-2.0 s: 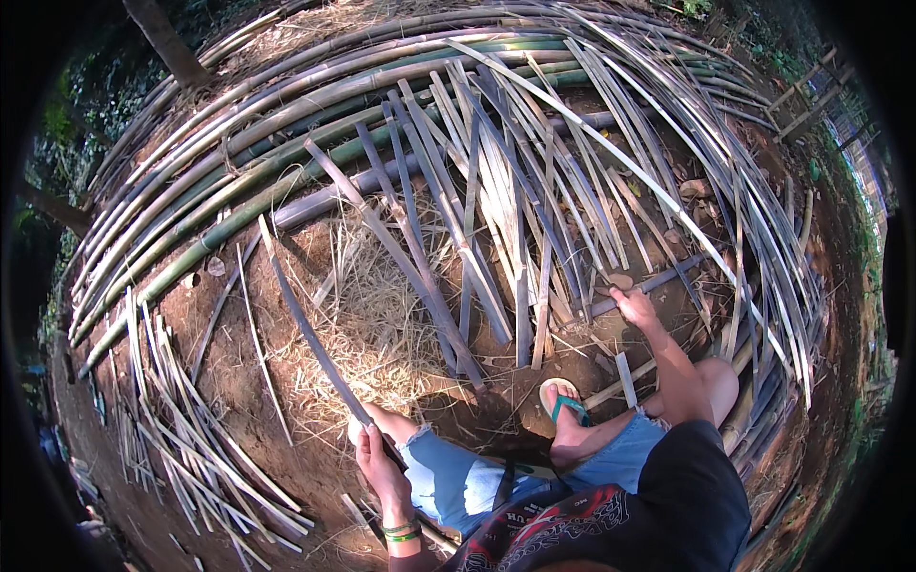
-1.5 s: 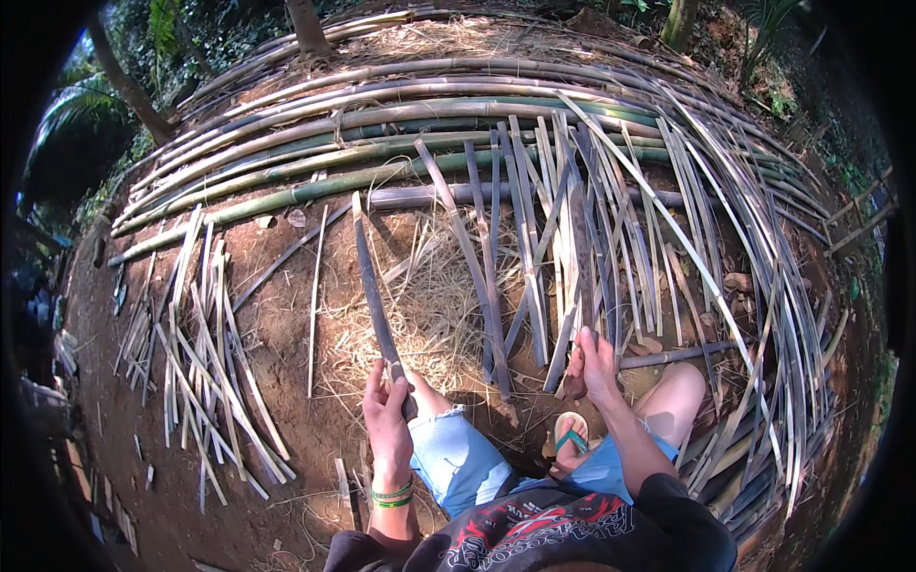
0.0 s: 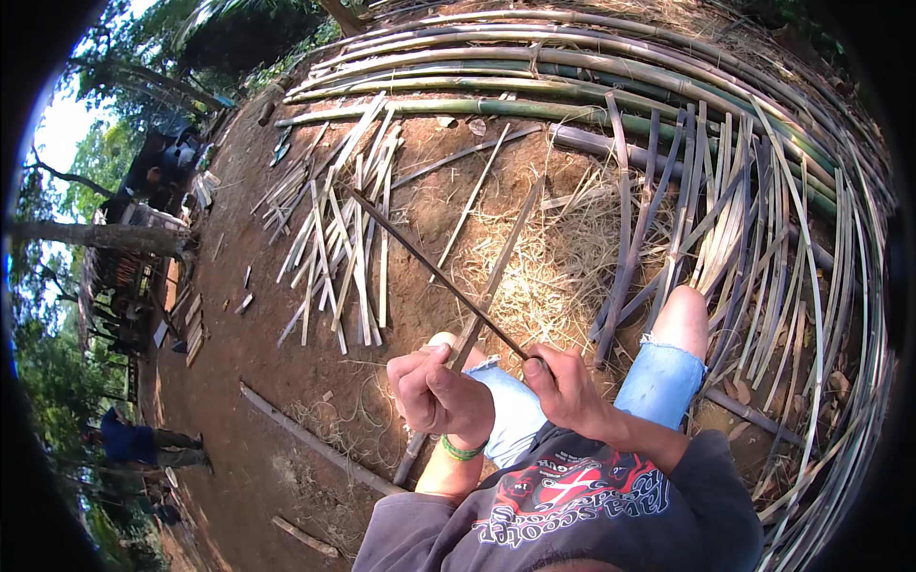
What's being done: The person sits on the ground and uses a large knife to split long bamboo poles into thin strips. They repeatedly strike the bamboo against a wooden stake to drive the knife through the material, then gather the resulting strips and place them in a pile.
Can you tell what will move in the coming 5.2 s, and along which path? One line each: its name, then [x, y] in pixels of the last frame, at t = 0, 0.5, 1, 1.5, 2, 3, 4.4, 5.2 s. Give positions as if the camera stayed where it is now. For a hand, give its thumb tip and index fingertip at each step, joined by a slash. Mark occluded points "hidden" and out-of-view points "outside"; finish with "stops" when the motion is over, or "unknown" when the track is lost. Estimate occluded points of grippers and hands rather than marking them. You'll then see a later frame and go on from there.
flat bamboo strip with one dark side: [494, 283] [497, 277] [483, 270] [501, 251] [505, 242] [493, 266] [479, 246] [468, 302]
machete with dark handle: [451, 287] [479, 270] [485, 249] [543, 235] [494, 250] [436, 330] [512, 245] [477, 299]
left hand: [431, 372]/[445, 356] [422, 377]/[445, 365] [394, 357]/[407, 344] [385, 359]/[422, 344] [415, 376]/[446, 359] [368, 392]/[414, 385] [335, 369]/[379, 359] [289, 469]/[341, 462]
right hand: [521, 372]/[535, 375] [526, 347]/[539, 352] [531, 302]/[544, 320] [559, 277]/[569, 300] [546, 304]/[559, 316] [522, 349]/[537, 355] [548, 280]/[561, 301] [532, 333]/[546, 344]

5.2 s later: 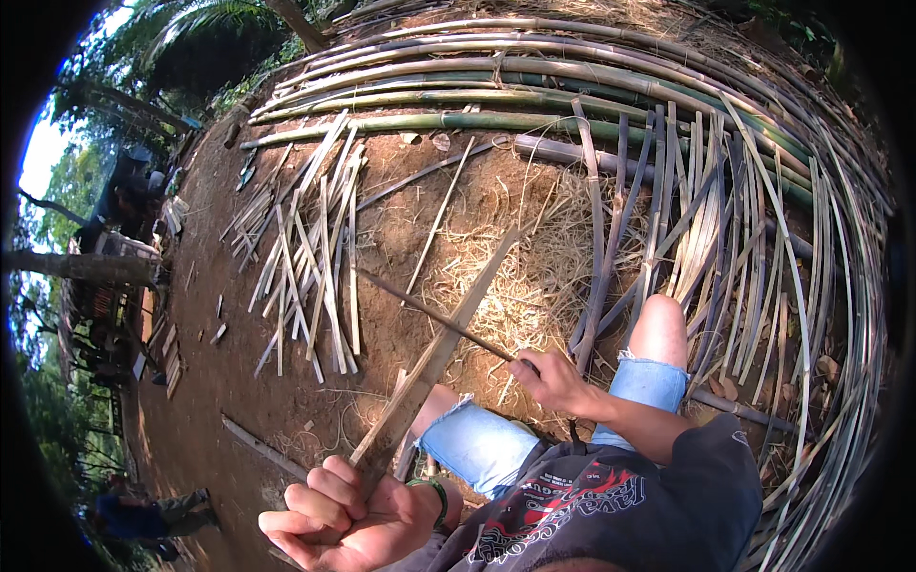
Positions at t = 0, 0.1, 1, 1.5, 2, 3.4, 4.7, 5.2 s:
flat bamboo strip with one dark side: [441, 347] [446, 343] [442, 322] [440, 322] [453, 352] [471, 355] [460, 342] [441, 345]
machete with dark handle: [452, 326] [447, 369] [500, 280] [531, 269] [446, 351] [477, 340] [523, 310] [474, 317]
left hand: [275, 533]/[326, 523] [280, 528]/[331, 525] [261, 493]/[309, 494] [244, 466]/[292, 464] outside outside outside [207, 536]/[278, 540]
right hand: [513, 358]/[527, 366] [519, 381]/[532, 382] [527, 311]/[539, 325] [548, 281]/[559, 298] [512, 385]/[525, 395] [529, 389]/[534, 404] [550, 345]/[557, 359] [530, 360]/[533, 366]

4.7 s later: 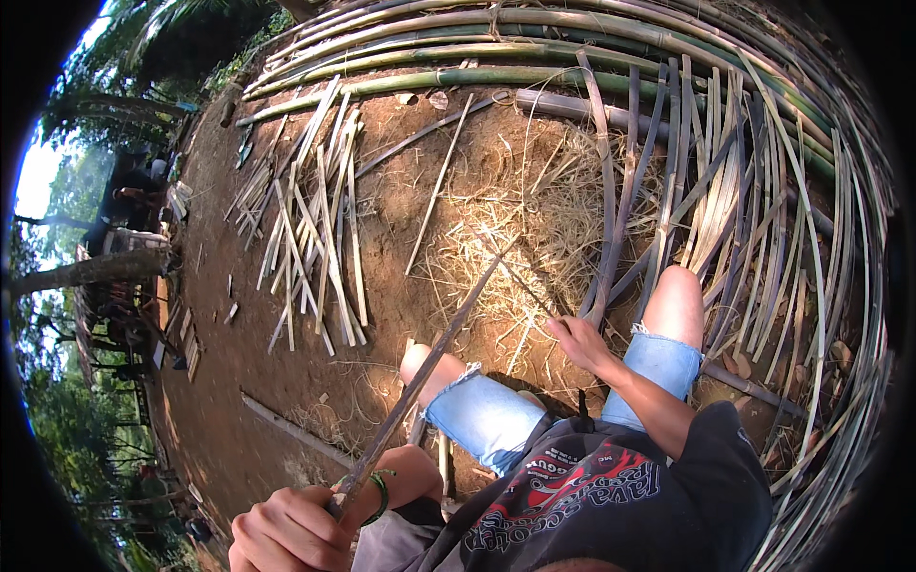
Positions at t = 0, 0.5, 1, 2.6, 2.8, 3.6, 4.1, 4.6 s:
flat bamboo strip with one dark side: [426, 366] [404, 374] [412, 385] [411, 342] [425, 332] [394, 311] [373, 330] [390, 317]
machete with dark handle: [524, 285] [467, 303] [466, 322] [506, 257] [552, 250] [508, 259] [491, 285] [541, 256]
left hand: outside [205, 570]/[263, 566] outside outside/[268, 571] outside/[253, 556] [141, 454]/[187, 477] [148, 467]/[194, 492] [139, 442]/[183, 462]
right hand: [553, 323]/[561, 335] [526, 348]/[531, 352] [515, 357]/[526, 368] [539, 291]/[545, 305] [555, 280]/[563, 294] [519, 293]/[522, 300] [519, 311]/[525, 318] [544, 293]/[548, 305]

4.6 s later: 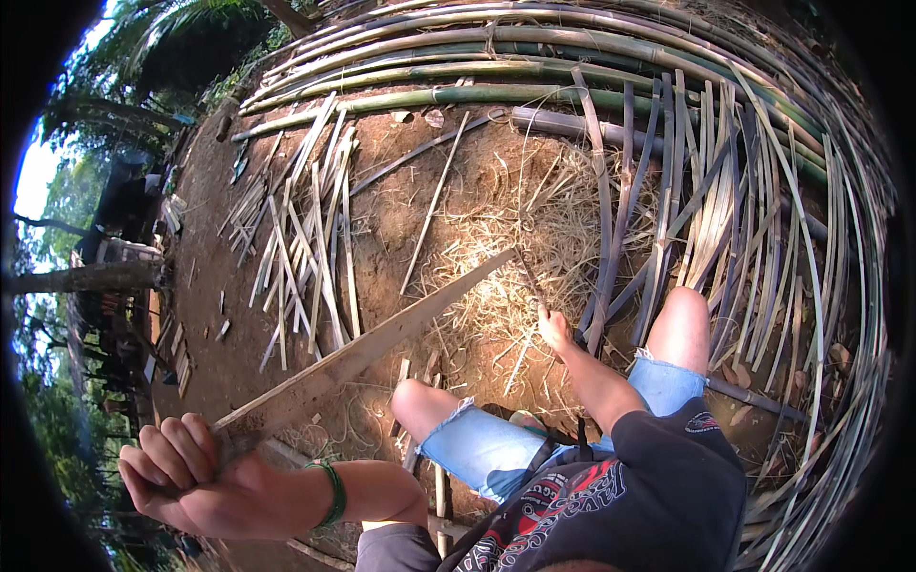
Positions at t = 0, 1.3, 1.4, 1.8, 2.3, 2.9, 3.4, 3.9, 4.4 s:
flat bamboo strip with one dark side: [379, 340] [342, 336] [335, 339] [339, 341] [270, 293] [360, 256] [404, 259] [420, 264] [397, 359]
machete with dark handle: [528, 276] [486, 286] [446, 293] [471, 291] [462, 250] [348, 242] [336, 280] [379, 282] [395, 302]
left hand: [122, 467]/[168, 490] [97, 435]/[125, 427] [98, 442]/[124, 434] [104, 452]/[129, 445] [67, 342]/[92, 336] [237, 314]/[270, 312] [276, 351]/[307, 333] [285, 352]/[311, 345] [298, 471]/[328, 449]
right hand: [532, 314]/[537, 325] [504, 309]/[509, 325] [487, 325]/[497, 335] [513, 322]/[517, 334] [489, 283]/[498, 311] [446, 331]/[461, 363] [452, 338]/[470, 347] [468, 335]/[487, 336] [488, 392]/[502, 397]

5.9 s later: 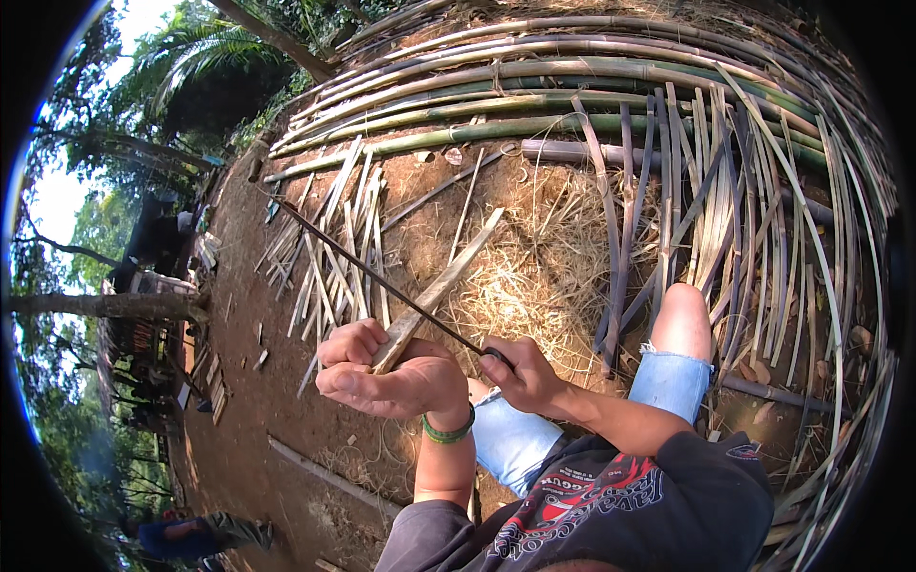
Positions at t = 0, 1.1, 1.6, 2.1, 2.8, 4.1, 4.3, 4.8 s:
flat bamboo strip with one dark side: [437, 289] [423, 280] [417, 285] [412, 286] [374, 238] [505, 151] [435, 191] [336, 304]
machete with dark handle: [401, 296] [400, 256] [423, 269] [436, 275] [476, 165] [682, 68] [658, 99] [580, 237]
left hand: [328, 378]/[361, 363] [302, 322]/[326, 329] [309, 343]/[333, 345] [301, 344]/[329, 348] [285, 218]/[314, 230] [378, 271]/[401, 241] [302, 291]/[315, 269] [259, 335]/[283, 304]
right hand: [484, 350]/[497, 361] [472, 328]/[487, 345] [487, 330]/[502, 349] [496, 330]/[509, 344] [486, 263]/[500, 265] [750, 6]/[734, 38] [691, 43]/[682, 63] [592, 266]/[590, 295]

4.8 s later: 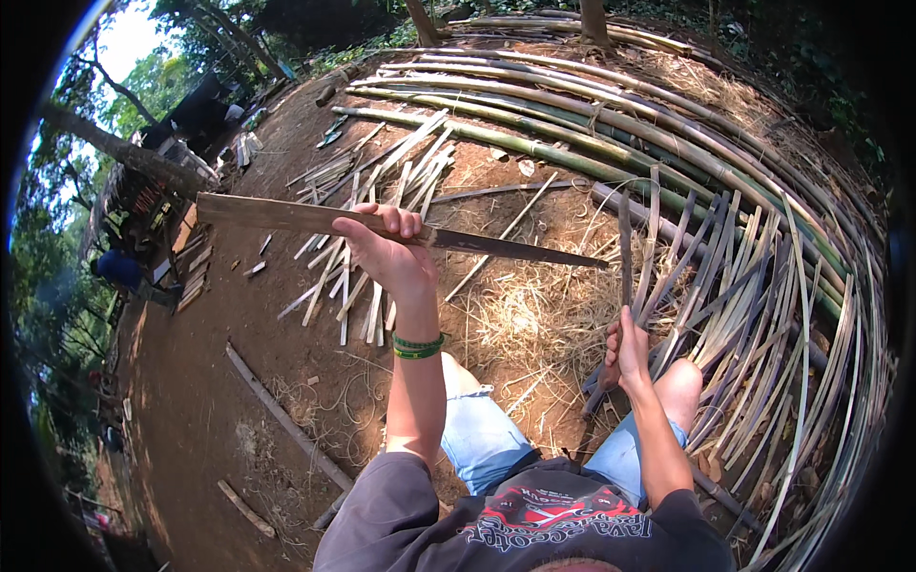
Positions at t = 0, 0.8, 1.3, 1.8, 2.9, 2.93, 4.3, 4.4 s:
flat bamboo strip with one dark side: [422, 235] [482, 266] [485, 257] [448, 236] [463, 262] [466, 263] [492, 278] [488, 275]
machete with dark handle: [625, 279] [482, 282] [560, 297] [583, 305] [543, 308] [533, 301] [556, 314] [583, 336]
left hand: [331, 228]/[367, 211] [419, 263]/[459, 259] [420, 249]/[461, 249] [362, 218]/[413, 219] [358, 275]/[425, 258] [358, 277]/[427, 259] [399, 295]/[467, 287] [401, 295]/[471, 286]
right hand: [626, 307]/[613, 332] [533, 343]/[532, 368] [580, 341]/[577, 365] [587, 338]/[582, 348] [555, 344]/[554, 373] [547, 345]/[546, 375] [571, 354]/[571, 380] [583, 353]/[582, 378]

